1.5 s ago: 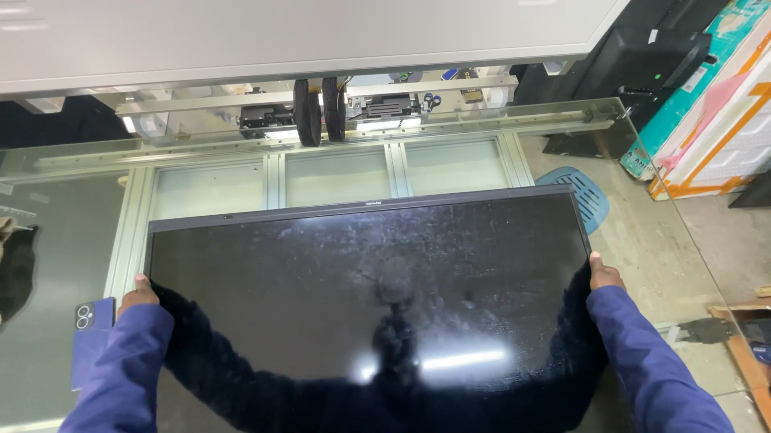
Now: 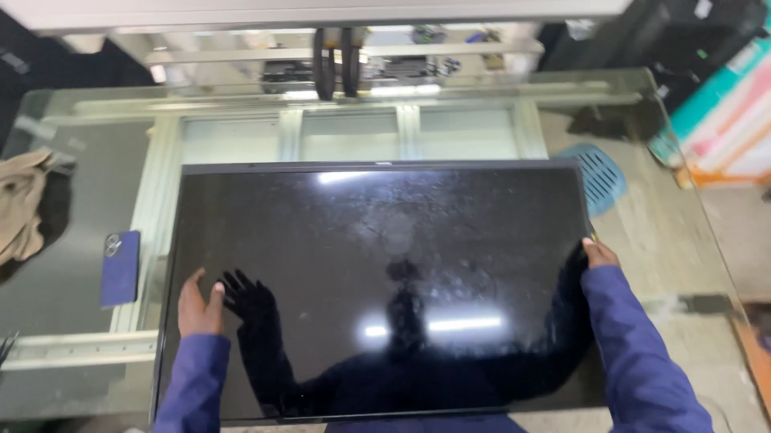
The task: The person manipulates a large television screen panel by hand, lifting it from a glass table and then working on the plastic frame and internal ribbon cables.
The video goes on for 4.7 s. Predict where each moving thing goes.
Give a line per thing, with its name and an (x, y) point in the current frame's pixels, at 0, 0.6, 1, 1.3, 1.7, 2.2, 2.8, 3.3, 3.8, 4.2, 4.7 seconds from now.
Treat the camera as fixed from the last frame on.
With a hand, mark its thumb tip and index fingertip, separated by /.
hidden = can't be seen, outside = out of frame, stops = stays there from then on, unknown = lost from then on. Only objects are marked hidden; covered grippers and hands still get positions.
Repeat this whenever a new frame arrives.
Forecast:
black flat-screen TV panel: (383, 286) (348, 268) (348, 268) (380, 284) (386, 276) (387, 272) (385, 283) (391, 278) (373, 264) (400, 258) (402, 254)
small thin pry tool: hidden hidden hidden (645, 293) (631, 291) (635, 293) (630, 316) (605, 342) (579, 369) (558, 391) (553, 391)
left hand: (216, 289)/(197, 274) outside/(387, 430) outside (547, 421)/(536, 425) (606, 369)/(582, 364) (590, 382)/(573, 377) (380, 417)/(353, 423) (359, 402)/(330, 411) (345, 361)/(308, 367) (559, 406)/(533, 394) (528, 399)/(522, 391)
right hand: (582, 244)/(582, 245) (612, 402)/(627, 389) (643, 368)/(644, 364) (633, 291)/(652, 293) (628, 294)/(635, 292) (633, 296)/(642, 293) (628, 292)/(622, 289) (562, 327)/(582, 335) (540, 373)/(544, 372) (561, 375)/(555, 372) (548, 367)/(539, 366)

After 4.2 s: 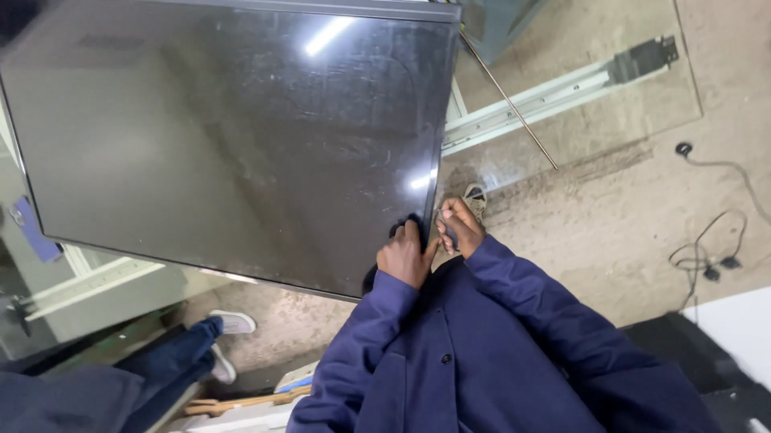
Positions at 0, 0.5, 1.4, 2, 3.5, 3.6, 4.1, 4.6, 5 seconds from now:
black flat-screen TV panel: (247, 138) (248, 134) (244, 139) (249, 142) (257, 176) (257, 173) (262, 177) (297, 204) (320, 203)
left hand: (439, 242)/(413, 236) (420, 239)/(411, 234) (417, 248)/(408, 240) (416, 249)/(409, 242) (401, 270)/(385, 271) (344, 284)/(339, 295) (311, 321)/(319, 315) (327, 354)/(335, 345) (318, 366)/(329, 353)
right hand: (445, 210)/(442, 208) (431, 205)/(423, 206) (434, 220)/(420, 213) (426, 220)/(421, 215) (427, 138)/(424, 147) (425, 138)/(417, 135) (429, 144)/(423, 145) (476, 208)/(473, 213) (503, 269)/(504, 283)

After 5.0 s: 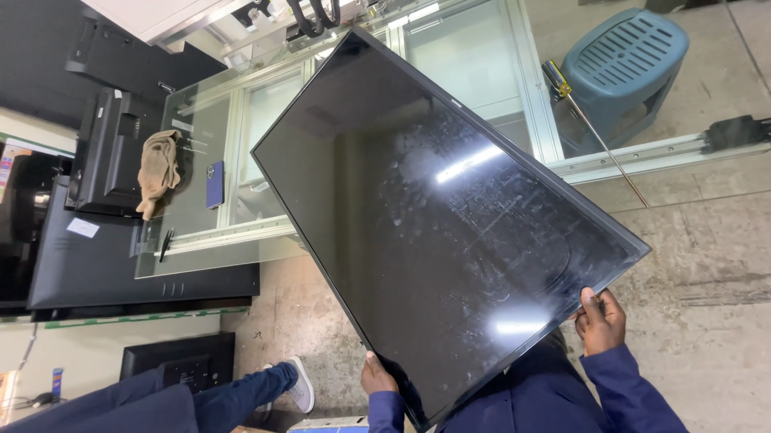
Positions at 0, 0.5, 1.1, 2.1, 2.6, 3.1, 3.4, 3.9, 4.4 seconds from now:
black flat-screen TV panel: (422, 210) (441, 167) (442, 160) (599, 163) (613, 191) (611, 192) (590, 197) (592, 222) (597, 226)
small thin pry tool: hidden hidden hidden hidden hidden (598, 260) (561, 260) (569, 262) (578, 264)
left hand: (367, 355)/(378, 354) (356, 288)/(366, 305) (351, 264)/(359, 276) (604, 243)/(603, 240) (582, 239)/(590, 238) (569, 264)/(591, 250) (571, 258)/(602, 246) (584, 259)/(605, 245) (588, 255)/(608, 240)
right hand: (588, 290)/(586, 308) (572, 276)/(565, 280) (550, 277)/(548, 285) (596, 267)/(580, 273) (620, 263)/(599, 264) (611, 267)/(585, 273) (566, 267)/(554, 267) (575, 267)/(558, 268) (583, 268)/(570, 271)

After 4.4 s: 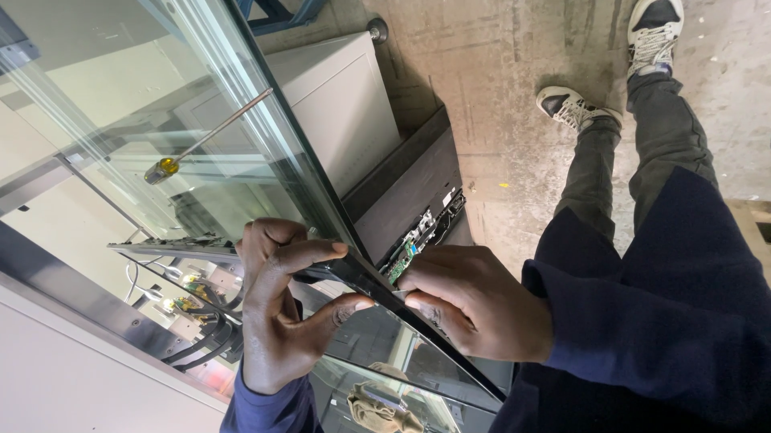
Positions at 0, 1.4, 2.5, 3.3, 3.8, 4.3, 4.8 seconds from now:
small thin pry tool: (399, 293) hidden (411, 304) (412, 305) (415, 307) hidden hidden
left hand: (373, 297)/(341, 248) (374, 302)/(340, 251) (372, 302)/(337, 249) (373, 301)/(337, 248) (372, 302)/(338, 250) (377, 297)/(324, 240) (403, 280)/(380, 321)
right hand: (405, 293)/(416, 306) (424, 305)/(446, 326) (422, 320)/(429, 325) (419, 319)/(430, 326) (419, 318)/(432, 327) (425, 315)/(437, 325) (433, 310)/(443, 321)

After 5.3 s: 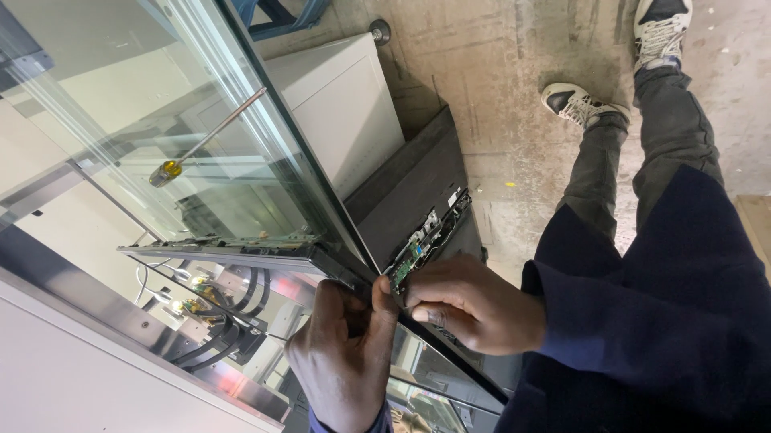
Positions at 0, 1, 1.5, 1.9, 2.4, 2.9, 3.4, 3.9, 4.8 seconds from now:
black flat-screen TV panel: (299, 303) (295, 304) (297, 305) (288, 303) (281, 307) (280, 303) stops
small thin pry tool: hidden (405, 310) (424, 320) (437, 327) (425, 317) (413, 307) (415, 315) (421, 319) hidden
left hand: (388, 286)/(360, 319) (381, 286)/(355, 320) (377, 294)/(353, 315) (364, 273)/(341, 313) (386, 277)/(354, 300) (407, 299)/(371, 321) (404, 302)/(369, 321) (402, 302)/(368, 320) (394, 298)/(364, 313)
right hand: (415, 310)/(432, 319) (412, 315)/(431, 323) (415, 317)/(426, 331) (438, 321)/(452, 332) (426, 320)/(435, 332) (422, 322)/(430, 327) (422, 322)/(442, 330) (432, 330)/(455, 332) (442, 332)/(459, 341)

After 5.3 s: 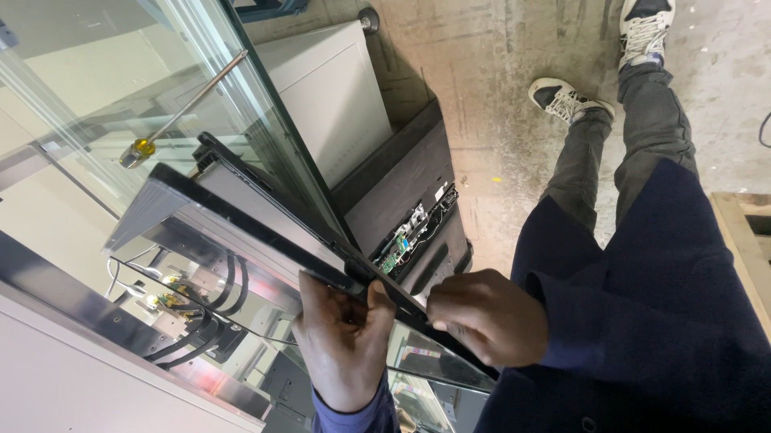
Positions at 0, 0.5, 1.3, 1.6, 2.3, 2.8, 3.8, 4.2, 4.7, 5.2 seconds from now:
black flat-screen TV panel: (259, 286) (252, 292) (310, 308) (314, 310) (317, 318) stops
small thin pry tool: hidden hidden (460, 333) (458, 335) (462, 347) (468, 347) (478, 347) (482, 349) (487, 352) (487, 353)
left hand: (378, 283)/(351, 288) (429, 302)/(388, 312) (446, 323)/(428, 338) (444, 324)/(427, 340) (441, 325)/(426, 340) (441, 326)/(426, 336) (436, 320)/(421, 334) (482, 341)/(446, 355) (467, 337)/(450, 347) (466, 333)/(448, 341)
right hand: (434, 319)/(446, 329) (445, 320)/(453, 329) (467, 342)/(476, 347) (465, 343)/(471, 346) (471, 353)/(488, 358) (477, 356)/(491, 364) (490, 371)/(509, 374) (494, 364)/(508, 371) (498, 374)/(514, 375) (499, 369)/(517, 375)

